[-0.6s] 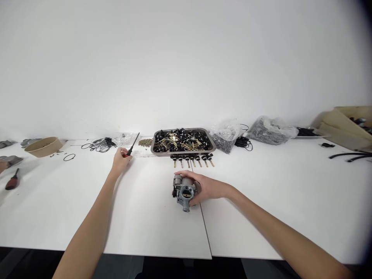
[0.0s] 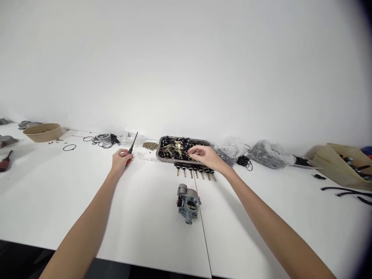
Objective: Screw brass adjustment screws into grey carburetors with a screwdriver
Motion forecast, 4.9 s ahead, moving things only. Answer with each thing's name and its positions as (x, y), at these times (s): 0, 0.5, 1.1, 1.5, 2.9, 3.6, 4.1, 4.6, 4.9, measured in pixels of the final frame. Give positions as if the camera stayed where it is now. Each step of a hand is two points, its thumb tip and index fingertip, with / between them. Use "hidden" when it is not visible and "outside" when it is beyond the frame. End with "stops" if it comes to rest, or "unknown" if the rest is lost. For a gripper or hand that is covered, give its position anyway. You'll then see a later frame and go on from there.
round brass plate: hidden hidden hidden hidden (179, 151) (192, 181) (190, 187) (202, 201) (202, 202)
left hand: (135, 155)/(129, 153) (133, 155)/(128, 153) (133, 156)/(128, 153) (132, 153)/(129, 152) (129, 150)/(125, 152) (132, 151)/(128, 152) (133, 151)/(128, 152) stops
right hand: (191, 155)/(189, 153) (177, 146)/(175, 142) (180, 142)/(179, 144) (180, 141)/(180, 142) (180, 150)/(179, 148) (191, 183)/(189, 177) (191, 188)/(186, 187) (200, 199)/(192, 203) (198, 203)/(190, 201)

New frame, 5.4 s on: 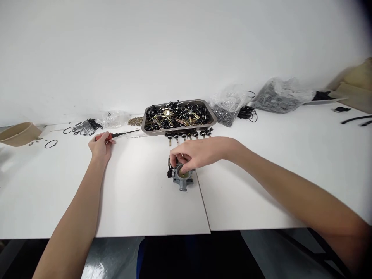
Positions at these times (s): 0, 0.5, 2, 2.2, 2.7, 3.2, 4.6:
red-handled screwdriver: (113, 136) (112, 136) (114, 136) (111, 135) (110, 138) (129, 140) (133, 141)
left hand: (111, 133)/(106, 136) (108, 133)/(103, 136) (107, 131)/(104, 135) (105, 131)/(102, 134) (105, 131)/(99, 136) (123, 129)/(120, 132) (126, 129)/(125, 133)
right hand: (182, 174)/(176, 168) (181, 173)/(175, 170) (161, 168)/(171, 168) (161, 168)/(172, 168) (161, 167)/(172, 167) (162, 160)/(155, 146) (156, 157)/(162, 156)

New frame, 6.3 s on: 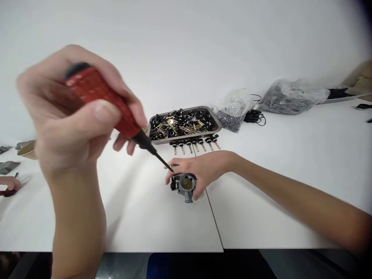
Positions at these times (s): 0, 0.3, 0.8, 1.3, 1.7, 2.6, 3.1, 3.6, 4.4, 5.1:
red-handled screwdriver: (133, 130) (177, 150) (182, 152) (184, 152) (183, 151) (184, 152) (185, 154) (186, 155) (187, 159) (190, 165)
left hand: (135, 110)/(133, 96) (194, 143)/(187, 129) (194, 136)/(188, 129) (199, 146)/(192, 132) (198, 140)/(195, 133) (200, 144)/(204, 132) (196, 141)/(204, 124) (195, 143)/(202, 124) (200, 158)/(215, 126) (205, 155)/(227, 121)
right hand: (197, 201)/(168, 183) (197, 198)/(170, 186) (197, 199)/(173, 188) (196, 199)/(173, 187) (196, 199)/(173, 188) (196, 203)/(173, 188) (196, 202)/(173, 187) (196, 203)/(173, 188) (199, 202)/(172, 187) (188, 181)/(185, 175)

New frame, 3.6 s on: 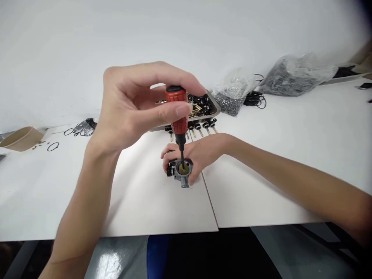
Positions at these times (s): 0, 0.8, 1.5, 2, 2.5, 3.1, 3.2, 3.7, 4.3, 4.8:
red-handled screwdriver: (180, 130) (182, 135) (185, 137) (186, 142) (185, 142) (184, 138) (185, 139) (185, 137) (183, 140) (183, 144)
left hand: (191, 112)/(201, 88) (197, 133)/(219, 82) unknown
right hand: (193, 186)/(168, 173) (195, 186)/(167, 173) (184, 165)/(181, 160) (183, 166)/(182, 162) stops

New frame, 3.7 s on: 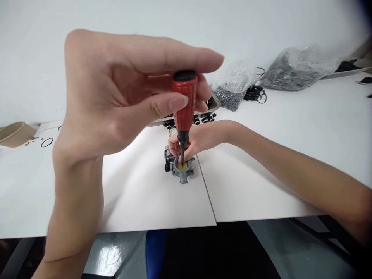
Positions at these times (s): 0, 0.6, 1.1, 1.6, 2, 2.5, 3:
red-handled screwdriver: (184, 126) (181, 130) (181, 133) (180, 128) (180, 129) (180, 129) (183, 134)

